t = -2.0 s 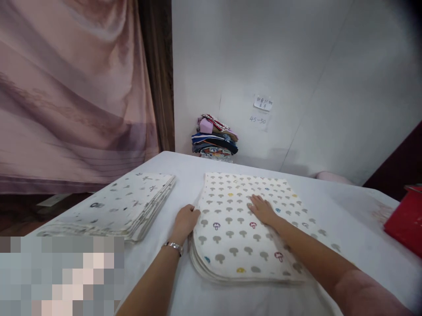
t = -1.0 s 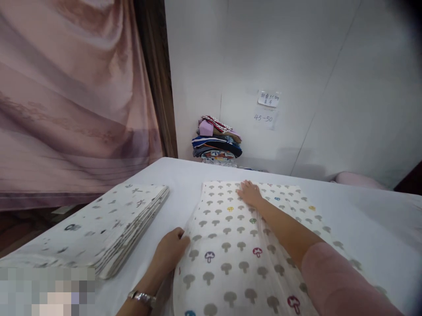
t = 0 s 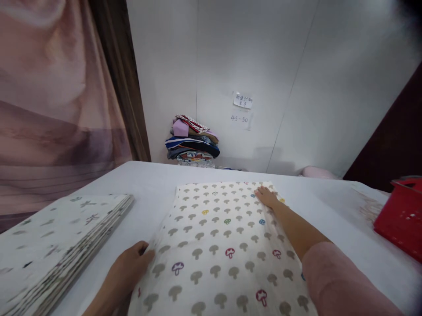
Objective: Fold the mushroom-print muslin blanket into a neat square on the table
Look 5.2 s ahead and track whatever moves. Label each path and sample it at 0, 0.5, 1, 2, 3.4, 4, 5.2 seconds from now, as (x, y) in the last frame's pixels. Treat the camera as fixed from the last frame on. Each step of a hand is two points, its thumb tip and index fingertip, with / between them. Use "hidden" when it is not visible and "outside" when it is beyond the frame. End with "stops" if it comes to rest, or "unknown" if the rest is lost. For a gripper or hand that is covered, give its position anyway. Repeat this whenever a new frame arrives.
mushroom-print muslin blanket: (228, 243) (229, 245) (236, 248) (247, 279) (246, 275) (246, 264) (247, 280)
left hand: (151, 252)/(150, 258) (150, 253)/(151, 259) (152, 256)/(153, 258) (139, 315)/outside outside/(144, 305) (141, 290)/(138, 313) (139, 314)/(140, 304)
right hand: (256, 192)/(257, 190) (262, 199)/(262, 193) (277, 223)/(277, 214) outside outside/(152, 299) (172, 307)/(174, 274) outside

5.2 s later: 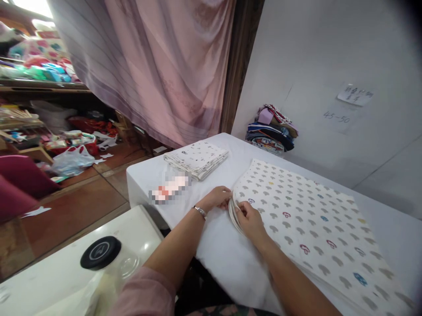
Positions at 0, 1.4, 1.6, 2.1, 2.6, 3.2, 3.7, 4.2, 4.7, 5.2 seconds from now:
right hand: (237, 208)/(237, 211) (234, 213)/(235, 212) (235, 212)/(235, 210) (232, 213)/(236, 213) (240, 210)/(238, 214) (241, 210)/(238, 214) (237, 211)/(234, 215) (276, 234)/(271, 236) (300, 235)/(292, 234) (265, 213)/(262, 201)

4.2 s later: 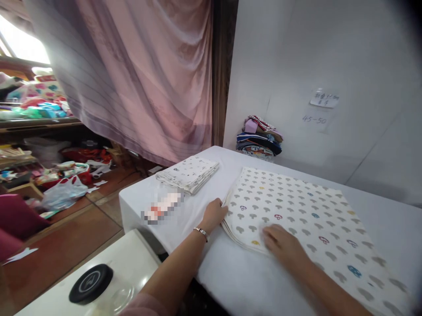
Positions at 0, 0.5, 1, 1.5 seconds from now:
mushroom-print muslin blanket: (289, 219) (288, 217) (285, 214) (281, 210)
right hand: (268, 237)/(264, 240) (291, 236)/(285, 236) (257, 218)/(255, 206) (232, 204)/(234, 195)

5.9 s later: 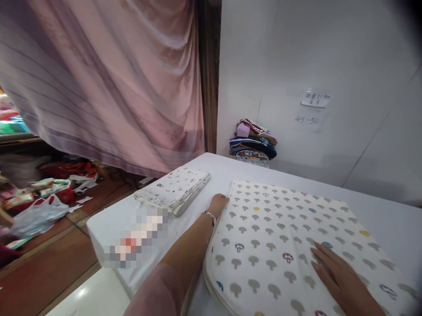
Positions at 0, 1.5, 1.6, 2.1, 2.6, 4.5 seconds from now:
mushroom-print muslin blanket: (287, 243) (281, 240) (280, 239) (277, 236) (275, 235) (287, 246)
left hand: (227, 198)/(226, 199) (232, 181)/(230, 186) (233, 181)/(231, 184) (233, 180)/(229, 181) (231, 180)/(228, 181) (225, 191)/(226, 197)
right hand: (315, 268)/(311, 251) (315, 267)/(311, 250) (316, 264)/(310, 248) (295, 206)/(295, 196) (282, 193)/(283, 186) (321, 259)/(316, 241)

